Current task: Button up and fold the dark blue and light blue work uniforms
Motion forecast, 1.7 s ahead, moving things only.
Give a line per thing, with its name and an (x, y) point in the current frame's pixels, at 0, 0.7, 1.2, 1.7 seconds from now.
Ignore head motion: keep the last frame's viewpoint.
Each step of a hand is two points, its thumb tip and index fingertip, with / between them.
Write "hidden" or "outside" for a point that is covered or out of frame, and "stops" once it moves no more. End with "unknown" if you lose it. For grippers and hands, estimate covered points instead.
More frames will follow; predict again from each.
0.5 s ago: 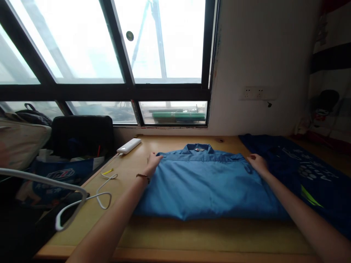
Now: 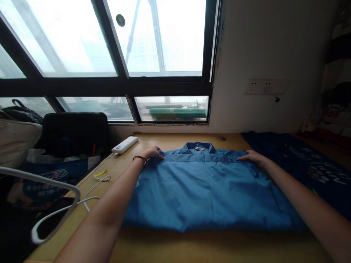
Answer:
light blue work uniform: (207, 188) (208, 123) (210, 212) (210, 219)
left hand: (163, 159)/(163, 154) (150, 125)/(146, 120) (130, 231)/(148, 222) (133, 232)/(145, 222)
right hand: (239, 159)/(238, 157) (267, 127)/(263, 121) (303, 243)/(285, 222) (281, 243)/(266, 233)

